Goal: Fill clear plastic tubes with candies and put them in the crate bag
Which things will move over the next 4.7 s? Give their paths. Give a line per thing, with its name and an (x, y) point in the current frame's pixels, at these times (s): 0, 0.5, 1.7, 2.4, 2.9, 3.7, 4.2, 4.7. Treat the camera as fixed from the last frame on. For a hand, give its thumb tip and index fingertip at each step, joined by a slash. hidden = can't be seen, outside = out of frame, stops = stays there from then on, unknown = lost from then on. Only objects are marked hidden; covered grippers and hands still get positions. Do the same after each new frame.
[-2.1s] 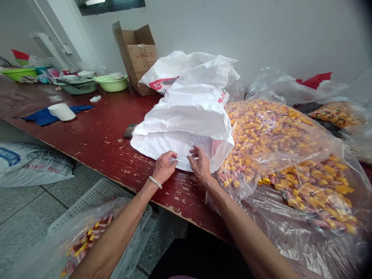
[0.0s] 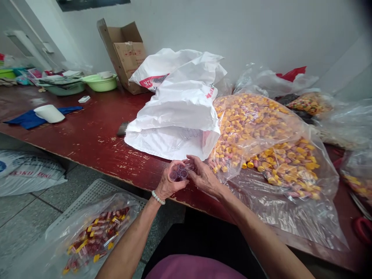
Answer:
bunch of clear plastic tubes: (178, 172) (189, 173) (191, 178) (195, 186) (205, 192) (211, 193) (211, 194) (221, 201)
left hand: (188, 181)/(185, 166) (201, 182)/(194, 167) (203, 184)/(193, 171) (208, 194)/(198, 179) (215, 201)/(210, 185) (221, 208)/(213, 188) (221, 207)/(216, 189) (233, 218)/(226, 197)
right hand: (188, 171)/(184, 158) (197, 169)/(195, 164) (270, 162)/(281, 155) (268, 180)/(261, 176) (252, 185)/(248, 180) (219, 219)/(225, 189) (249, 177)/(247, 173) (232, 218)/(228, 199)

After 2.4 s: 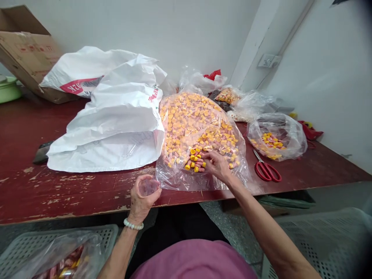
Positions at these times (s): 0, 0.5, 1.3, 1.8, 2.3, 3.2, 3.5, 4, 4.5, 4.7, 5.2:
bunch of clear plastic tubes: (148, 187) (159, 187) (163, 186) (163, 187) (171, 190) (169, 186) (169, 189) (163, 185) (166, 185) stops
left hand: (161, 188)/(151, 179) (169, 192)/(162, 180) (173, 195)/(165, 181) (173, 195)/(166, 181) (182, 199)/(175, 184) (177, 194)/(172, 182) (179, 196)/(172, 182) (172, 193)/(165, 180) (170, 193)/(166, 180) (172, 192)/(169, 180) (175, 194)/(171, 181)
right hand: (206, 159)/(202, 158) (196, 166)/(194, 164) (172, 205)/(172, 178) (193, 161)/(192, 159) (177, 199)/(174, 185) (182, 185)/(178, 184) (178, 196)/(177, 178) (177, 188)/(179, 174) (193, 164)/(193, 160) (184, 181)/(178, 176) (167, 213)/(167, 190)

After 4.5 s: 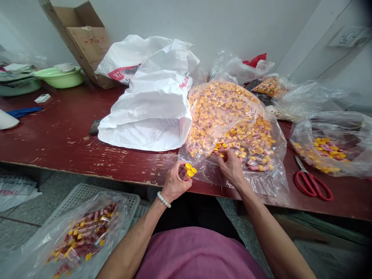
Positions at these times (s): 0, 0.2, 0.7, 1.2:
right hand: (217, 156)/(216, 153) (208, 170)/(202, 165) (187, 196)/(189, 175) (222, 153)/(222, 149)

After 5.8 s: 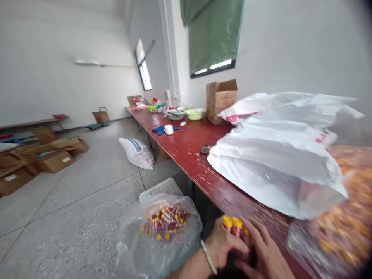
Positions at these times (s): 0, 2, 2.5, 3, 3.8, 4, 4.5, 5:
bunch of clear plastic tubes: (235, 229) (175, 213) hidden hidden hidden hidden hidden hidden
bunch of clear plastic tubes: hidden hidden hidden (261, 179) (249, 181) (241, 181) (243, 192) (241, 188)
left hand: (256, 256)/(247, 237) (179, 214)/(176, 210) (249, 172)/(250, 170) (253, 186)/(256, 182) (247, 177)/(246, 173) (238, 171)/(240, 169) (252, 198)/(251, 195) (253, 193)/(250, 186)
right hand: (242, 252)/(239, 219) (262, 205)/(255, 196) (274, 177)/(277, 173) (269, 180)/(266, 178) (248, 186)/(247, 176) (247, 191)/(246, 188) (251, 191)/(248, 192) (255, 182)/(254, 177)

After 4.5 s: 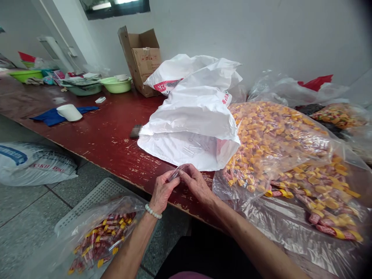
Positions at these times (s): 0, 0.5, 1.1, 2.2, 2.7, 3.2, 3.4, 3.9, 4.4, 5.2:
bunch of clear plastic tubes: (174, 174) (172, 170) (171, 166) (185, 178) (179, 174) (205, 193) (205, 191) (220, 206) (230, 216) (230, 214)
left hand: (182, 177)/(182, 172) (182, 171)/(180, 164) (179, 164)/(174, 160) (197, 186)/(191, 173) (190, 179)/(186, 166) (217, 205)/(210, 186) (218, 205)/(210, 187) (236, 226)/(226, 201) (246, 238)/(237, 211) (247, 238)/(237, 210)
right hand: (180, 171)/(179, 171) (185, 157)/(185, 151) (184, 164)/(181, 161) (201, 167)/(195, 158) (204, 154)/(201, 149) (217, 189)/(214, 179) (257, 196)/(251, 188) (285, 202)/(276, 193) (276, 229)/(261, 215) (275, 198)/(276, 191)

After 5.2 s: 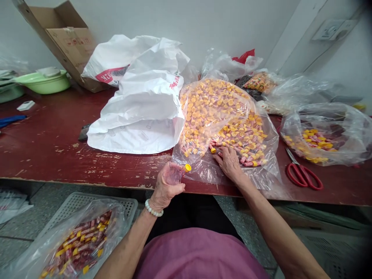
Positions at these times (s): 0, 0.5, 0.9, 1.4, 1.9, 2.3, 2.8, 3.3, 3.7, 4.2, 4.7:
bunch of clear plastic tubes: (174, 174) (182, 177) (180, 177) (177, 173) (182, 176) (174, 173) (175, 177) (186, 182) (184, 179) (171, 173) (185, 175)
left hand: (187, 186)/(180, 170) (191, 188)/(188, 173) (189, 189)/(187, 174) (184, 183)/(179, 168) (190, 186)/(186, 173) (181, 183)/(177, 169) (182, 186)/(178, 172) (191, 194)/(191, 179) (189, 193)/(189, 177) (178, 185)/(174, 171) (191, 189)/(190, 172)
right hand: (217, 155)/(218, 149) (196, 170)/(190, 169) (201, 174)/(187, 173) (214, 148)/(213, 146) (195, 177)/(190, 168) (218, 154)/(211, 152) (212, 144)/(211, 140) (193, 171)/(192, 167) (195, 170)/(189, 166) (203, 153)/(200, 151) (203, 165)/(202, 160)

